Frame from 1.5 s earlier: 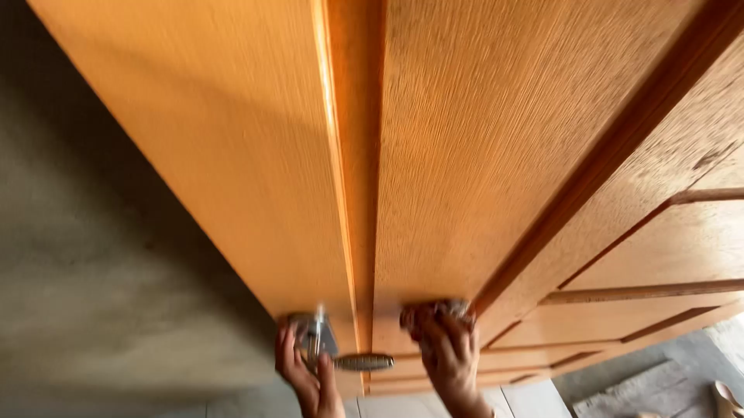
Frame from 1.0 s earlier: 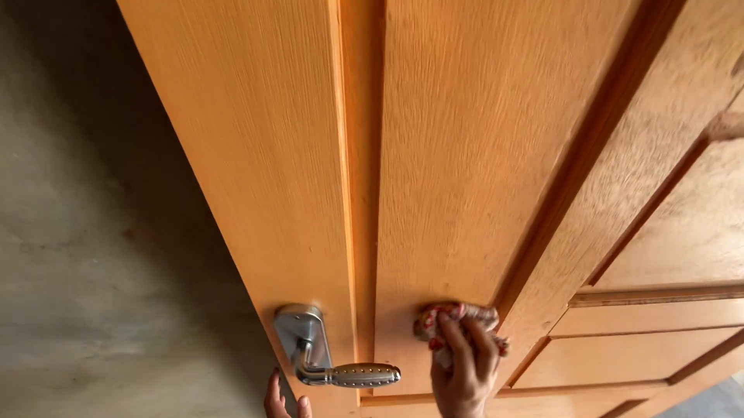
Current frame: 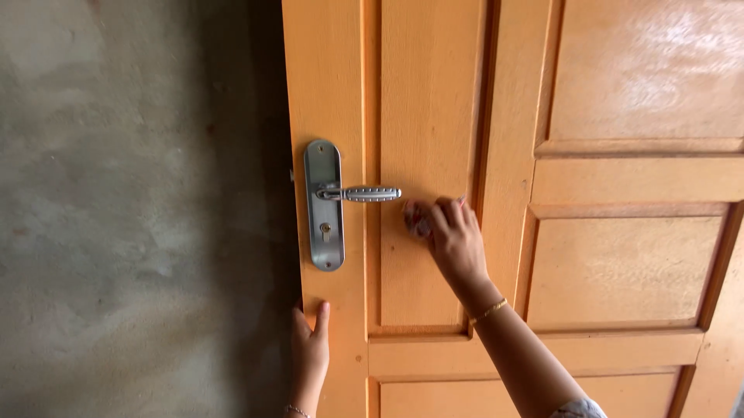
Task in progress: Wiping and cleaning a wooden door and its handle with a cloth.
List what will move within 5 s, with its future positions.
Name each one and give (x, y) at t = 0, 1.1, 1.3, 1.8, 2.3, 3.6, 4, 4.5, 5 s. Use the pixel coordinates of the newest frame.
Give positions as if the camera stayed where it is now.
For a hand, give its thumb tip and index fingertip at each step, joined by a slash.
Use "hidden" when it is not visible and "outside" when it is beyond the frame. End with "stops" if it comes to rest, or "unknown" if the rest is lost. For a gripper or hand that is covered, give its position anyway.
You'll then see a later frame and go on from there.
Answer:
red and white patterned cloth: (423, 218) (424, 164) (375, 227) (349, 232) (340, 224) (299, 249) (306, 262) (329, 275) (348, 261)
left hand: (324, 305)/(316, 304) (354, 309)/(320, 284) (354, 307)/(321, 282) (351, 307)/(318, 281) (352, 308)/(319, 284) (351, 312)/(318, 288) (341, 314)/(318, 297) (343, 313)/(323, 300) (342, 316)/(323, 301)
right hand: (429, 226)/(424, 199) (406, 180)/(415, 156) (386, 231)/(376, 210) (360, 239)/(344, 216) (343, 236)/(333, 208) (307, 264)/(290, 243) (313, 282)/(297, 262) (338, 291)/(323, 265) (355, 274)/(341, 250)

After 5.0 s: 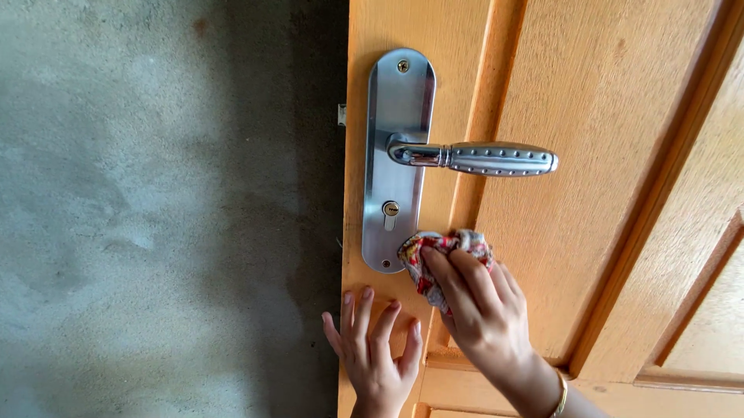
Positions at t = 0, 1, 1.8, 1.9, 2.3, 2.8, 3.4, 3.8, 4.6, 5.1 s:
red and white patterned cloth: (442, 259) (403, 295) (525, 249) (605, 173) (574, 164) (588, 108) (537, 190) (696, 203) outside (727, 319)
left hand: (413, 324)/(392, 304) (393, 361)/(384, 361) (491, 323)/(491, 289) (489, 324)/(489, 288) (475, 307)/(475, 278) (525, 281)/(507, 236) (530, 283)/(514, 241) (567, 294)/(572, 253) (605, 321)/(634, 284) (611, 315)/(647, 276)
right hand: (448, 276)/(434, 243) (402, 330)/(383, 292) (527, 264)/(532, 233) (580, 185)/(605, 147) (573, 173)/(559, 153) (587, 126)/(610, 80) (537, 210)/(533, 180) (692, 221)/(713, 185) outside (714, 318)/(739, 301)

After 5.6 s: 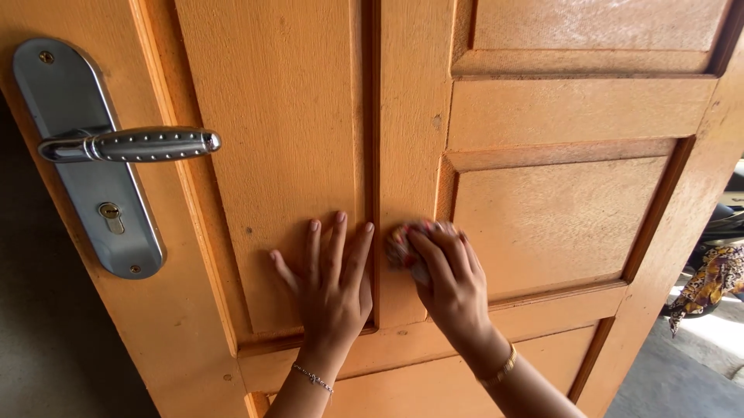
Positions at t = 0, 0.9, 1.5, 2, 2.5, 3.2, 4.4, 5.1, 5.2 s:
red and white patterned cloth: (410, 248) (571, 106) (596, 121) (729, 108) (585, 166) (532, 181) (523, 226) (577, 223) (575, 224)
left hand: (357, 261)/(366, 225) (475, 221)/(455, 169) (464, 214)/(453, 169) (469, 228)/(474, 189) (466, 222)/(477, 185) (463, 230)/(474, 193) (462, 233)/(477, 197) (448, 288)/(459, 260) (447, 287)/(458, 260)
right hand: (410, 250)/(412, 233) (573, 98)/(581, 83) (592, 121)/(601, 106) (732, 107)/(743, 94) (613, 164)/(612, 157) (528, 184)/(543, 167) (546, 228)/(547, 215) (557, 230)/(569, 214) (549, 239)/(573, 212)

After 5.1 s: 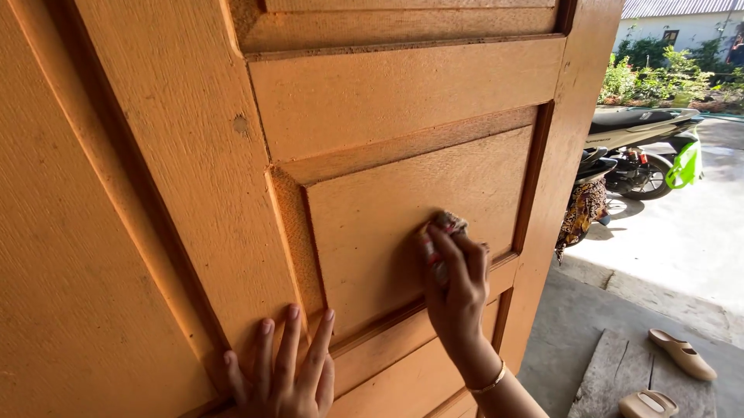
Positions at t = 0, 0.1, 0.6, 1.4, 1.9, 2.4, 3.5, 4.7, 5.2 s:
red and white patterned cloth: (445, 237) (442, 242) (438, 242) (360, 274) (170, 330) outside outside outside outside
left hand: (323, 350)/(326, 316) (323, 349)/(325, 316) (318, 351)/(319, 317) outside/(200, 415) outside outside outside outside outside
right hand: (427, 248)/(434, 228) (420, 264)/(437, 228) (429, 250)/(445, 232) (353, 283)/(360, 269) (166, 353)/(152, 330) outside outside outside outside

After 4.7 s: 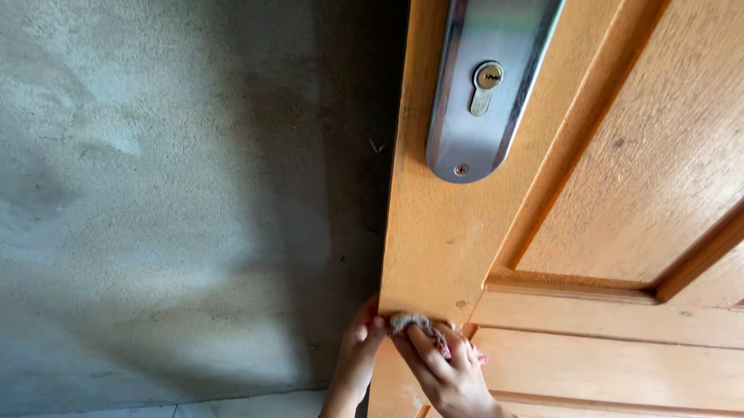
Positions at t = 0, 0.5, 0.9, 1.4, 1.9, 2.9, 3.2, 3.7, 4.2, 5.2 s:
red and white patterned cloth: (424, 332) (430, 353) (430, 362) (521, 343) (692, 377) outside outside outside outside outside
left hand: (380, 317)/(388, 294) (380, 321)/(388, 297) (379, 334)/(389, 310) (473, 365)/(470, 337) (587, 415)/(605, 386) outside outside outside outside outside
right hand: (422, 359)/(404, 333) (424, 368)/(408, 348) (425, 383)/(408, 358) (509, 350)/(507, 342) (667, 382)/(687, 376) outside outside outside outside outside

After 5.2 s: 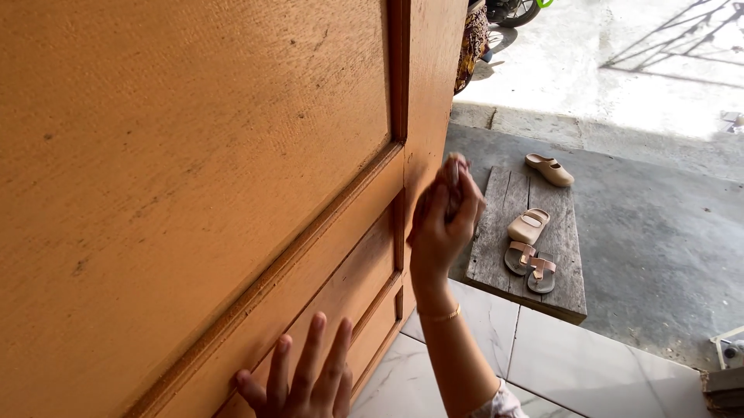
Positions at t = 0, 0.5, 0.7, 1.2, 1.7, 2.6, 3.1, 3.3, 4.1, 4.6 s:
red and white patterned cloth: (453, 182) (441, 211) (435, 171) (429, 210) (430, 218) (435, 231) (384, 268) (382, 268) (296, 323) (258, 342)
left hand: (344, 356)/(349, 325) (336, 351)/(334, 316) (337, 347)/(333, 310) (335, 358)/(327, 333) (338, 350)/(334, 313) (344, 331)/(348, 300) (294, 398)/(301, 370) outside/(245, 415) outside outside
right hand: (445, 191)/(456, 175) (439, 205)/(438, 197) (423, 177)/(433, 159) (431, 206)/(433, 187) (429, 218)/(426, 203) (434, 226)/(440, 209) (379, 280)/(386, 262) (371, 280)/(378, 264) (297, 329)/(301, 308) (248, 363)/(246, 340)

